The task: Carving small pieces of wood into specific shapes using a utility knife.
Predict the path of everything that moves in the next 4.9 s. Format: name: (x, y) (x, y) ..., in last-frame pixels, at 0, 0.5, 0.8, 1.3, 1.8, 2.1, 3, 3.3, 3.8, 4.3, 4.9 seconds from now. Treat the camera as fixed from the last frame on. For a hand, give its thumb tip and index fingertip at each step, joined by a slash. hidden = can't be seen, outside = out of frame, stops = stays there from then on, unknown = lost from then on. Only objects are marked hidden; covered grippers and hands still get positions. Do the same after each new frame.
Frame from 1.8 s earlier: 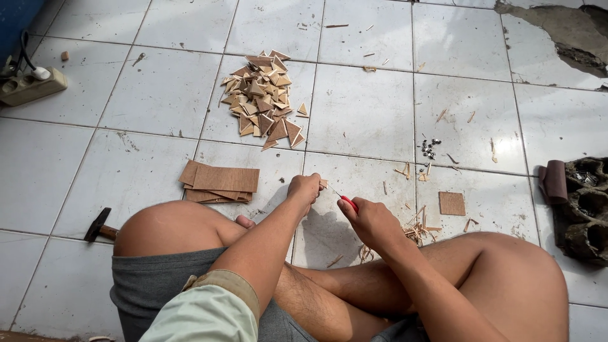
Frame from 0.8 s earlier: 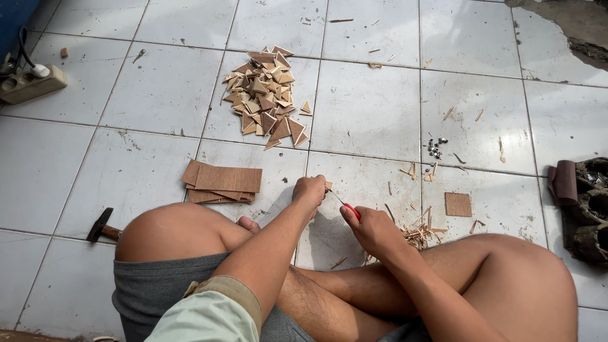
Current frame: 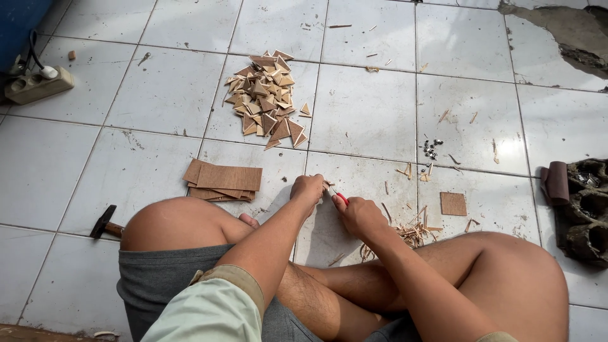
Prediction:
red utility knife: (339, 198) (379, 195) (381, 193) (384, 181) (363, 190) (359, 197) (355, 201) (355, 201) (353, 191) (356, 205) (350, 192)
small wood triangle: (327, 185) (333, 181) (342, 182) (356, 173) (329, 171) (334, 181) (336, 184) stops
left hand: (318, 180)/(323, 190) (328, 177)/(332, 188) (345, 182)/(344, 180) (355, 186)/(353, 190) (324, 168)/(324, 179) (330, 177)/(326, 186) (332, 179)/(326, 186) (333, 180)/(326, 186) (333, 180)/(331, 187) stops
right hand: (337, 197)/(346, 216) (378, 192)/(382, 223) (373, 197)/(368, 206) (366, 187)/(365, 188) (354, 204)/(353, 200) (354, 203)/(359, 201) (353, 210)/(366, 216) (354, 208)/(367, 217) (352, 198)/(362, 209) (354, 211)/(365, 222) (350, 198)/(361, 210)

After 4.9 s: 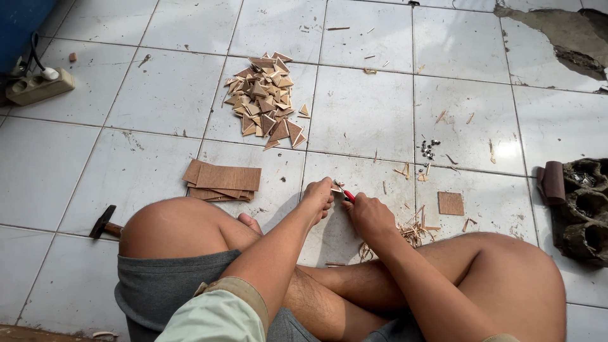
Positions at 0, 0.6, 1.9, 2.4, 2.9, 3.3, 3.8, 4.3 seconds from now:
red utility knife: (348, 195) (373, 174) (452, 160) (456, 180) (390, 177) (374, 173) (353, 172) (342, 171)
small wood triangle: (336, 189) (348, 183) hidden hidden hidden hidden hidden hidden
flat brown plywood piece: (450, 203) (450, 203) (440, 194) (450, 201) (364, 192) (339, 183) (336, 172) hidden
left hand: (332, 185)/(330, 191) (348, 177)/(334, 186) (344, 202)/(343, 189) (336, 185)/(336, 186) (352, 190)/(350, 186) (324, 186)/(328, 179) (320, 184)/(329, 169) (327, 180)/(335, 180)
right hand: (347, 200)/(358, 212) (357, 176)/(358, 185) (435, 179)/(456, 170) (457, 196)/(464, 185) (374, 187)/(377, 188) (358, 174)/(363, 182) (347, 175)/(351, 182) (341, 177)/(348, 184)

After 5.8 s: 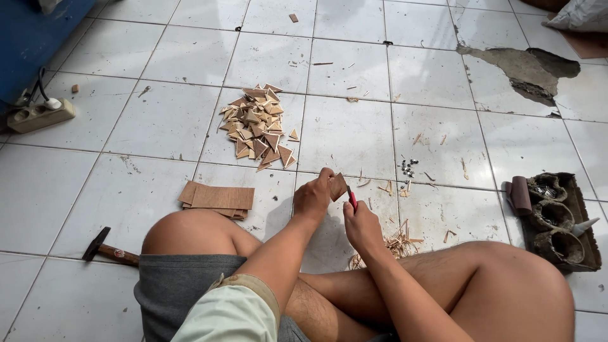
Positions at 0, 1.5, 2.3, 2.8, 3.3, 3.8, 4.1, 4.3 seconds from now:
red utility knife: (351, 198) (326, 180) (351, 209) (349, 192) (364, 185) (372, 180) (384, 182) (374, 181)
flat brown plywood piece: (337, 186) hidden (325, 184) (327, 203) (343, 200) (340, 191) (334, 185) (339, 192)
brown plywood triangle: hidden hidden hidden hidden hidden (355, 196) (371, 199) (363, 210)
left hand: (329, 181)/(331, 179) (313, 193)/(317, 188) (325, 191)/(319, 187) (325, 208)/(325, 200) (335, 201)/(338, 198) (334, 179)/(338, 186) (329, 186)/(334, 192) (334, 189)/(339, 197)
right hand: (349, 205)/(351, 214) (327, 184)/(334, 192) (350, 216)/(354, 225) (334, 204)/(338, 204) (349, 198)/(351, 197) (355, 187)/(358, 190) (370, 195)/(372, 194) (358, 185)/(363, 190)

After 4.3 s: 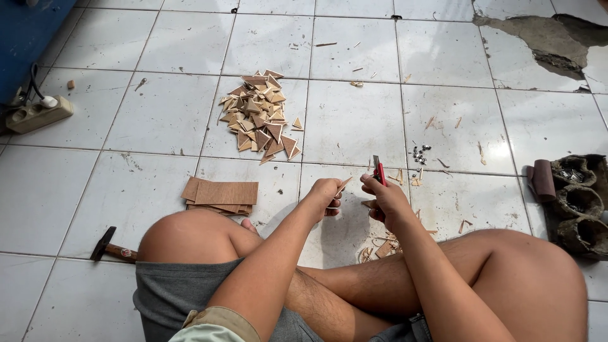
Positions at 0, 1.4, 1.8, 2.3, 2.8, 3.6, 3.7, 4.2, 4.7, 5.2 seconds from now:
red utility knife: (379, 173) (347, 201) (344, 203) (342, 205) (336, 200) (334, 199) (334, 201) (346, 196) (359, 189) (373, 182)
flat brown plywood piece: (343, 185) (325, 187) (326, 188) (327, 189) (323, 188) (324, 192) (325, 195) (339, 186) (340, 189) (340, 193)
left hand: (338, 183)/(343, 190) (318, 185)/(321, 195) (319, 188)/(321, 194) (320, 189)/(323, 193) (316, 188)/(322, 193) (318, 191)/(321, 195) (317, 193)/(322, 197) (334, 185)/(342, 190) (345, 199)/(353, 207) (347, 195)/(341, 193)
right hand: (363, 178)/(368, 182) (345, 204)/(353, 214) (342, 206)/(351, 218) (342, 206)/(352, 221) (334, 201)/(345, 215) (331, 202)/(346, 215) (330, 203)/(346, 217) (350, 204)/(351, 216) (357, 202)/(355, 211) (359, 183)/(359, 192)

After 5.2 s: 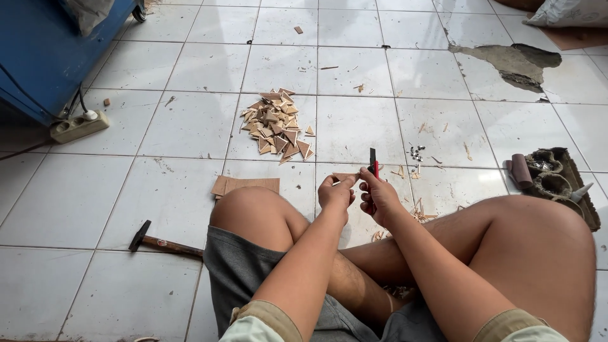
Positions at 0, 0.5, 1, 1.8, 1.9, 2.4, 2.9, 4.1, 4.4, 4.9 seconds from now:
red utility knife: (373, 166) (360, 156) (361, 166) (371, 166) (375, 169) (391, 162) (450, 140) (345, 188) (347, 190) (345, 195)
flat brown plywood piece: (346, 178) (335, 163) (333, 166) (327, 157) (330, 159) (343, 150) (441, 153) (323, 203) stops
left hand: (351, 180)/(346, 179) (333, 157)/(333, 160) (336, 169)/(332, 169) (339, 163)/(332, 161) (343, 167)/(335, 163) (360, 159)/(353, 152) (460, 169)/(454, 164) (321, 211)/(323, 211) stops
right hand: (362, 167)/(362, 177) (352, 156)/(355, 167) (344, 173)/(346, 176) (340, 178)/(340, 182) (349, 175)/(348, 180) (401, 161)/(393, 165) (420, 159)/(408, 162) (335, 193)/(336, 207) (336, 198)/(336, 202) (333, 206)/(336, 210)

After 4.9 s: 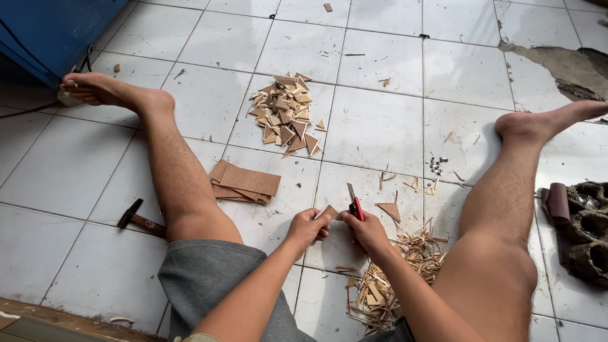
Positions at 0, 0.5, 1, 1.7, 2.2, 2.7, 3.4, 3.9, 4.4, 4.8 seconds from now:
red utility knife: (356, 207) (354, 207) (353, 207) (346, 209) (344, 227) (345, 229) (345, 228) (344, 229) (337, 218) (336, 215)
left hand: (329, 220)/(328, 222) (326, 217)/(326, 220) (327, 211)/(324, 220) (323, 205)/(326, 219) (320, 207)/(325, 218) stops
right hand: (342, 218)/(345, 221) (341, 218)/(343, 221) (341, 218)/(342, 221) (335, 216)/(337, 227) (342, 229)/(350, 238) (343, 230)/(350, 240) (342, 229)/(350, 239) (341, 230)/(348, 241) (334, 220)/(345, 232) (334, 216)/(345, 228)

